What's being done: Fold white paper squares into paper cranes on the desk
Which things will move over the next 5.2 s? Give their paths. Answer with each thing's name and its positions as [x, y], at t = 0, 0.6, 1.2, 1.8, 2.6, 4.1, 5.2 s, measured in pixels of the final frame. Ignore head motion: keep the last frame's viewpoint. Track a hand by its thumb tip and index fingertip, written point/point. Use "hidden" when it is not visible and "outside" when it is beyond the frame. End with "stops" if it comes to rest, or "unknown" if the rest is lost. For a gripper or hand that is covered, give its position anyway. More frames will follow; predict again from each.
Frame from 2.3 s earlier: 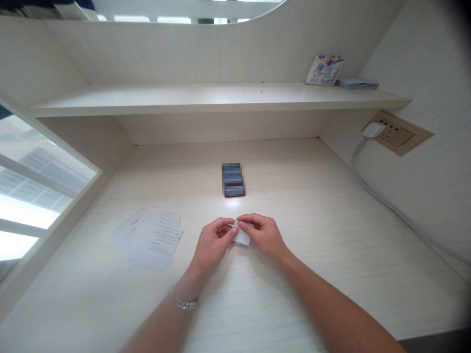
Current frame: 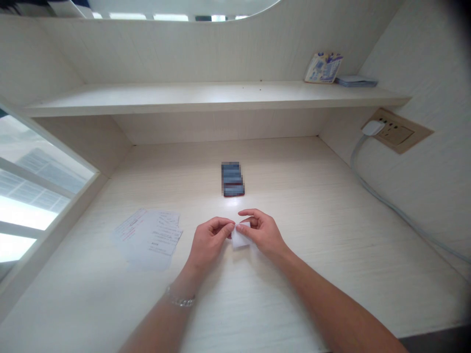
small folded white paper: [241, 235] [240, 233] [235, 228] [235, 236] [233, 240] stops
right hand: [239, 227]/[239, 216] [243, 220]/[240, 214] [237, 227]/[236, 227] [238, 230]/[235, 230] stops

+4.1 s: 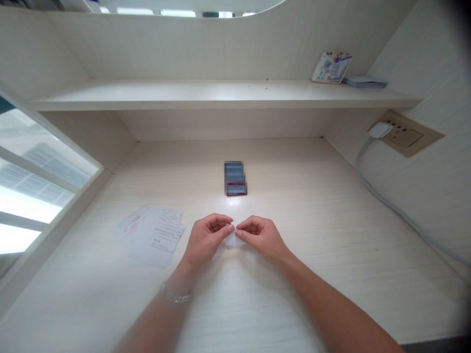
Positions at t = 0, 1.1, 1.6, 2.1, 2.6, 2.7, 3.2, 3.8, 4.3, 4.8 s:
small folded white paper: [234, 238] [235, 239] [236, 238] [235, 238] [235, 237] [234, 237] [231, 235] [233, 234] [238, 243] [225, 227]
left hand: [234, 228]/[233, 222] [234, 226]/[233, 219] [237, 228]/[234, 220] [234, 224]/[233, 216] [234, 224]/[234, 229] [234, 223]/[233, 227] [229, 221]/[230, 225] [230, 221]/[230, 223] [239, 228]/[239, 232] [224, 217]/[223, 219]
right hand: [238, 232]/[238, 232] [237, 234]/[236, 230] [238, 230]/[239, 226] [238, 232]/[238, 236] [240, 231]/[239, 239] [240, 230]/[239, 239] [240, 230]/[240, 237] [242, 230]/[241, 235] [242, 234]/[241, 239] [248, 235]/[245, 237]

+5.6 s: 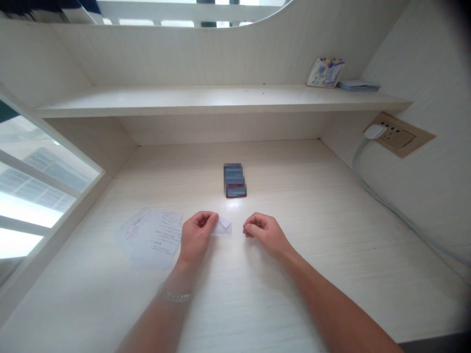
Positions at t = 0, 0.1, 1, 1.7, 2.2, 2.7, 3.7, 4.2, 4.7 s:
small folded white paper: [222, 227] [232, 231] [250, 238] [238, 239] [229, 232] [233, 221] [237, 235] stops
left hand: [219, 216]/[219, 217] [228, 219]/[227, 221] [223, 238]/[226, 241] [236, 226]/[236, 230] [227, 221]/[226, 226] [237, 227]/[232, 217] [240, 232]/[241, 228] [240, 231]/[241, 230] [236, 231]/[241, 232]

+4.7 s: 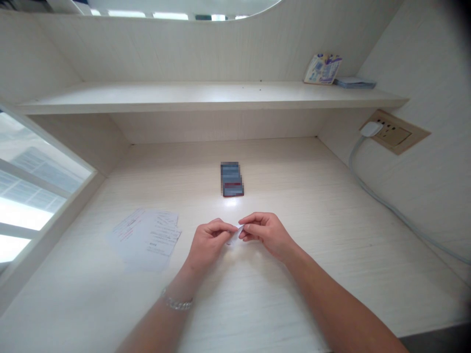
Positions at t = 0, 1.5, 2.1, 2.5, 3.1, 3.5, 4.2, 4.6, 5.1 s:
left hand: [233, 231]/[238, 233] [237, 234]/[240, 231] [229, 226]/[236, 221] [237, 232]/[237, 228] [237, 237]/[237, 225] [236, 237]/[236, 223] [235, 231]/[232, 220] [236, 232]/[232, 222] [235, 230]/[229, 219]
right hand: [244, 228]/[240, 225] [241, 230]/[238, 230] [242, 227]/[238, 225] [238, 228]/[235, 228] [239, 229]/[236, 229] [239, 230]/[237, 229] [238, 230]/[234, 230] [238, 231]/[237, 234] [238, 227]/[237, 234]

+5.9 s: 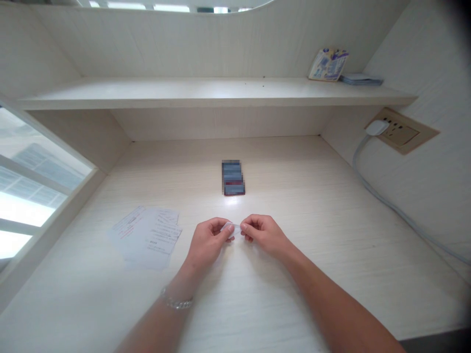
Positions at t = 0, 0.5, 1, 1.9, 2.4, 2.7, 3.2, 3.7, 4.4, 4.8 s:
small folded white paper: [235, 230] [235, 228] [235, 228] [235, 229] [233, 233] [219, 221] [229, 225] [238, 230] [242, 243] [241, 241]
left hand: [235, 226]/[236, 228] [234, 225]/[234, 226] [234, 225]/[234, 226] [234, 225]/[236, 226] [235, 229]/[237, 232] [216, 217]/[217, 218] [227, 221]/[227, 222] [236, 226]/[238, 228] [234, 238]/[238, 243] [237, 235]/[242, 237]

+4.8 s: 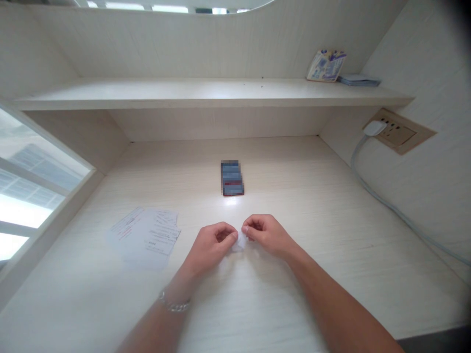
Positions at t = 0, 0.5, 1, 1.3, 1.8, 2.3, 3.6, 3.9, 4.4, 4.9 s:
small folded white paper: [239, 242] [241, 229] [238, 238] [228, 226] [237, 228] [236, 222] [236, 225] [236, 223] [233, 222] [232, 220]
left hand: [236, 236]/[240, 238] [231, 228]/[234, 229] [236, 232]/[238, 236] [226, 223]/[227, 226] [233, 234]/[236, 222] [232, 223]/[234, 223] [237, 225]/[238, 221] [234, 222]/[236, 220] [229, 220]/[231, 221] [228, 220]/[231, 220]
right hand: [246, 230]/[244, 234] [249, 219]/[248, 223] [245, 233]/[242, 236] [251, 224]/[249, 226] [245, 221]/[244, 224] [232, 235]/[238, 207] [245, 219]/[243, 221] [245, 220]/[240, 222] [244, 221]/[238, 217] [242, 224]/[236, 222]

